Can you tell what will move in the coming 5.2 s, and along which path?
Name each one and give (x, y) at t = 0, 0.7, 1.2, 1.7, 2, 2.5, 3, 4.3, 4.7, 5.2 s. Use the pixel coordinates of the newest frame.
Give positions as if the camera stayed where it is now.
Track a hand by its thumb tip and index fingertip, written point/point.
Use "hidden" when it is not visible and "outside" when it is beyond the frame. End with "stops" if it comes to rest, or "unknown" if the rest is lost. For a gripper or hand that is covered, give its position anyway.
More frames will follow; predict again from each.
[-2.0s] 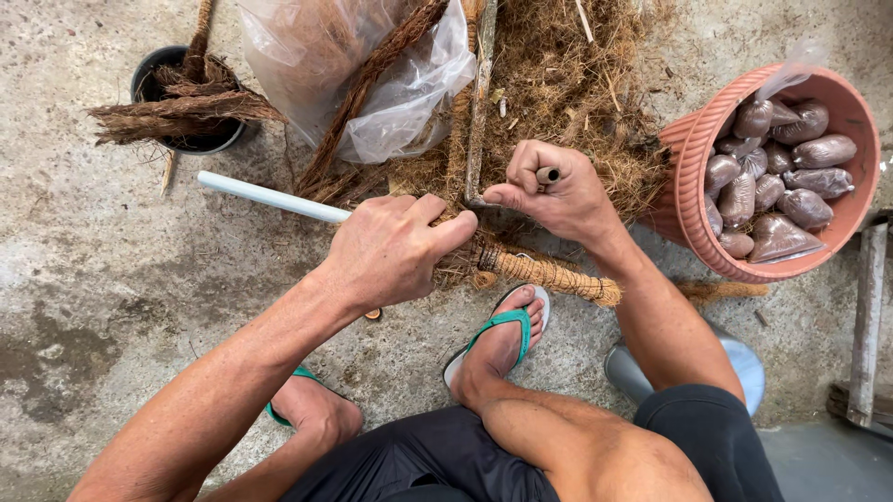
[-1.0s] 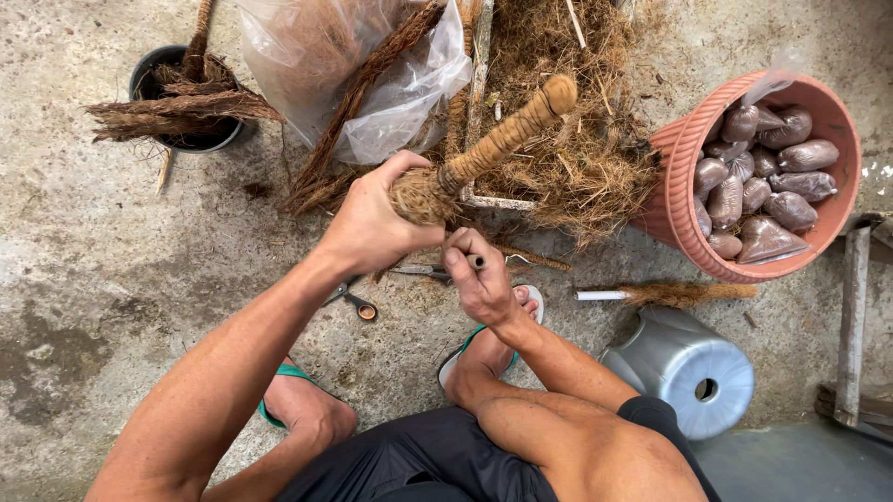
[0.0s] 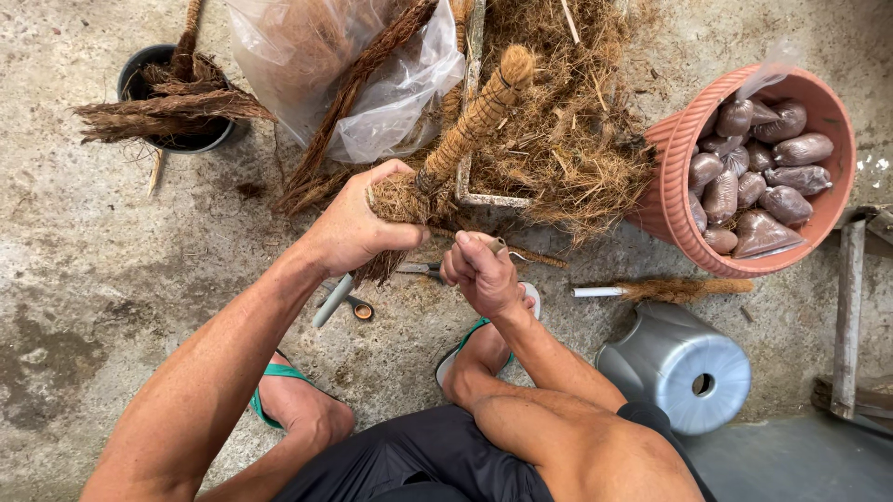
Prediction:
coir-wrapped white pipe pole: (403, 198) (409, 204) (431, 249) (450, 252) (448, 244) (403, 183) (410, 209) (411, 195) (394, 186) (372, 168)
cardboard spool of black thread: (488, 252) (441, 324) (476, 233) (518, 176) (489, 207) (444, 296) (448, 298) (461, 271) (453, 315) (513, 250)
left hand: (423, 237)/(426, 196) (383, 210)/(383, 188) (424, 246)/(429, 233) (438, 266)/(440, 216) (448, 278)/(464, 195) (400, 220)/(373, 170) (386, 212)/(386, 197) (417, 236)/(406, 186) (392, 228)/(363, 183) (387, 201)/(378, 155)
right hand: (467, 235)/(474, 270) (424, 316)/(447, 309) (443, 246)/(458, 228) (469, 199)/(516, 195) (461, 209)/(464, 213) (424, 292)/(448, 293) (442, 295)/(445, 273) (432, 274)/(453, 281) (427, 302)/(466, 303) (474, 259)/(499, 272)

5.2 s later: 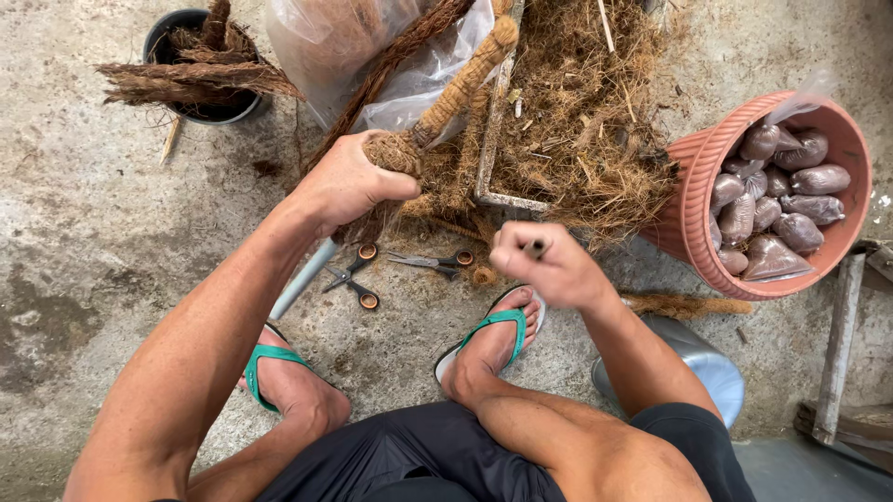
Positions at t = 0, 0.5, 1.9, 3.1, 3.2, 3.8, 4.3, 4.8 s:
coir-wrapped white pipe pole: (396, 155) (404, 156) (405, 147) (421, 167) (422, 167) (424, 175) stops
cardboard spool of black thread: (534, 250) (546, 205) (520, 202) (520, 191) (519, 188) (507, 186) (519, 177) (530, 178)
left hand: (411, 190)/(402, 142) (425, 197)/(433, 148) (434, 188)/(440, 138) (447, 206)/(456, 157) (447, 208)/(458, 161) (444, 218)/(468, 170) (444, 223)/(468, 169) (438, 221)/(448, 178)
right hand: (494, 256)/(518, 271) (509, 208)/(512, 214) (556, 181)/(501, 166) (536, 178)/(523, 166) (535, 181)/(523, 165) (520, 187)/(508, 166) (539, 175)/(524, 154) (547, 164)/(527, 148)

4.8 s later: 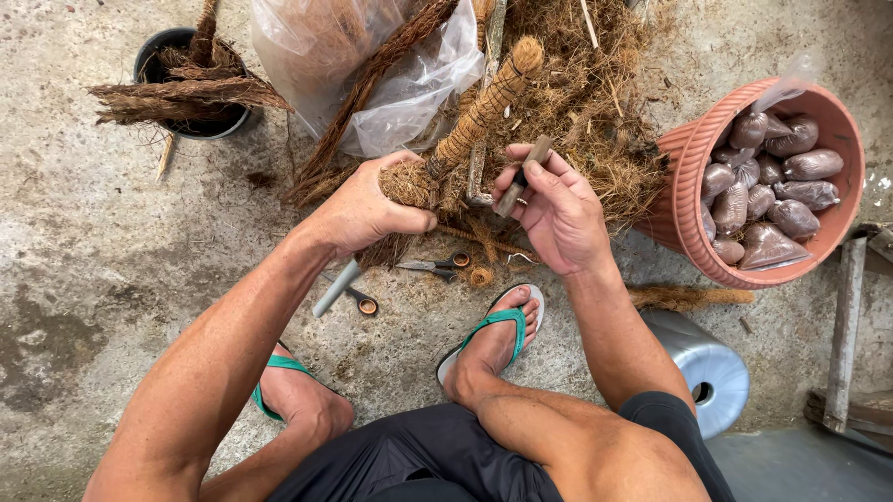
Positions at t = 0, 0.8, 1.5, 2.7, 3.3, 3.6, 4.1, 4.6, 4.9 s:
coir-wrapped white pipe pole: (412, 183) (417, 208) (453, 259) (410, 186) (453, 260) (464, 274) (448, 231) (413, 191) (433, 239)
cardboard spool of black thread: (520, 179) (461, 308) (530, 176) (456, 299) (505, 232) (530, 188) (502, 249) (473, 311) (479, 295)
left hand: (431, 224)/(440, 181) (397, 229)/(393, 197) (427, 276)/(437, 244) (401, 216)/(382, 175) (419, 265)/(428, 243) (437, 298)/(459, 242) (438, 280)/(466, 199) (407, 231)/(383, 183) (412, 260)/(404, 231)
right hand: (537, 165)/(517, 149) (469, 324)/(458, 300) (489, 199)/(527, 176) (431, 296)/(460, 291) (464, 244)/(503, 233) (487, 218)/(528, 211) (465, 235)/(477, 244) (451, 301)/(484, 302) (477, 288)/(473, 268)

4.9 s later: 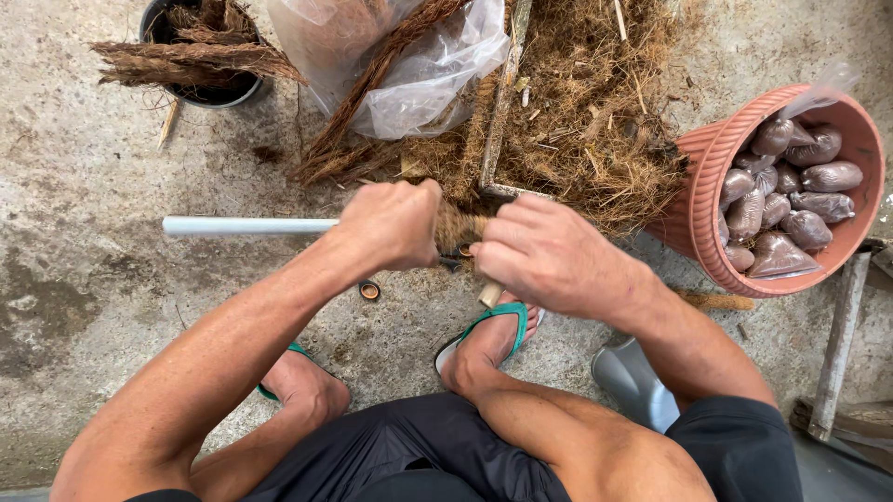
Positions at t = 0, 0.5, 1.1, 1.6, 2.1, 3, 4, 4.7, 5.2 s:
coir-wrapped white pipe pole: (444, 227) (471, 270) (457, 217) (434, 172) (450, 217) (473, 217) (440, 180) (475, 223) (430, 161)
cardboard spool of black thread: (494, 287) (523, 207) (494, 251) (473, 285) (474, 282) (500, 192) (459, 318) (515, 173) (491, 237)
left hand: (422, 248)/(415, 217) (444, 301)/(464, 235) (451, 267)/(493, 184) (438, 214)/(414, 152) (436, 228)/(432, 196) (463, 267)/(468, 180) (400, 188)/(408, 161) (447, 253)/(457, 185) (438, 211)/(442, 153)
right hand: (492, 280)/(490, 260) (483, 224)/(524, 216) (457, 218)/(452, 214) (451, 280)/(479, 282) (471, 284)/(479, 262) (476, 195)/(475, 200) (454, 301)/(470, 288) (487, 175)/(507, 187) (468, 233)/(480, 246)

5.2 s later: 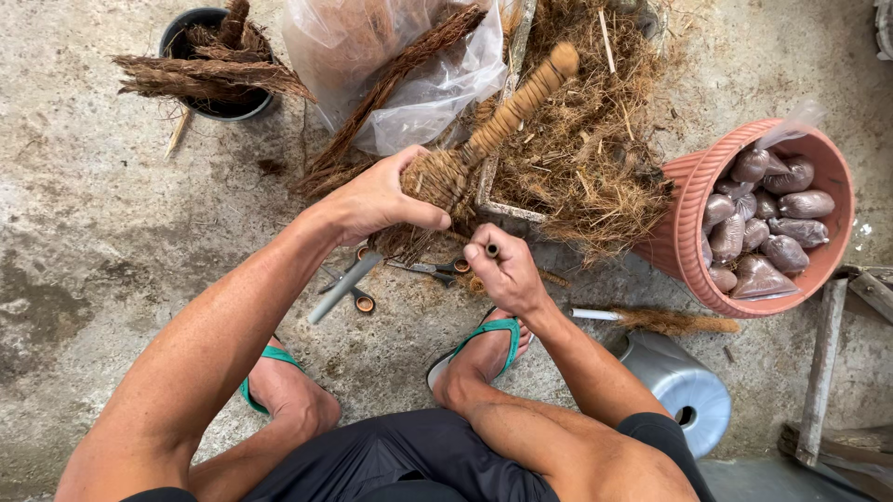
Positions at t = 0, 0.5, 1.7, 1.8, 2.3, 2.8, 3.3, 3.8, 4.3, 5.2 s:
coir-wrapped white pipe pole: (435, 179) (402, 154) (454, 209) (463, 225) (480, 250) (495, 263) (455, 195) (456, 211) (483, 251) (465, 207)
cardboard spool of black thread: (491, 252) (495, 284) (472, 314) (495, 281) (547, 222) (539, 196) (485, 271) (519, 282) (560, 189) (494, 229)
left hand: (442, 225)/(447, 171) (414, 197)/(417, 162) (427, 242)/(423, 201) (428, 235)/(437, 206) (449, 249)/(462, 230) (480, 304)/(500, 236) (457, 235)/(441, 167) (434, 207)/(442, 182) (462, 243)/(481, 224) (467, 253)/(449, 196)
right hand: (469, 248)/(480, 261) (470, 268)/(497, 276) (480, 299)/(494, 297) (491, 277)/(504, 272) (507, 233)/(551, 229) (514, 217)/(537, 218) (464, 271)/(475, 280) (489, 263)/(520, 270) (517, 204)/(554, 203) (473, 246)/(476, 249)

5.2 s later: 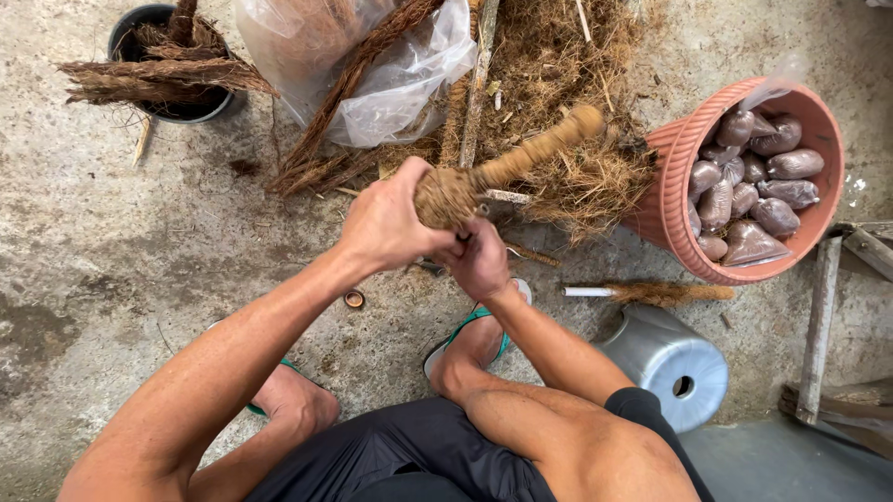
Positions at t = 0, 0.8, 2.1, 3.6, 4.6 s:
coir-wrapped white pipe pole: (445, 197) (436, 221) (418, 162) (430, 182) (420, 187)
cardboard spool of black thread: (477, 218) (470, 244) (506, 212) (489, 166) (488, 167)
left hand: (450, 243)/(428, 186) (425, 222)/(416, 211) (431, 214)/(434, 163) (439, 238)/(463, 194) (426, 246)/(452, 194)
right hand: (456, 236)/(461, 238) (451, 251)/(476, 231) (524, 203)/(507, 217) (493, 197)/(484, 170) (486, 180)/(479, 152)

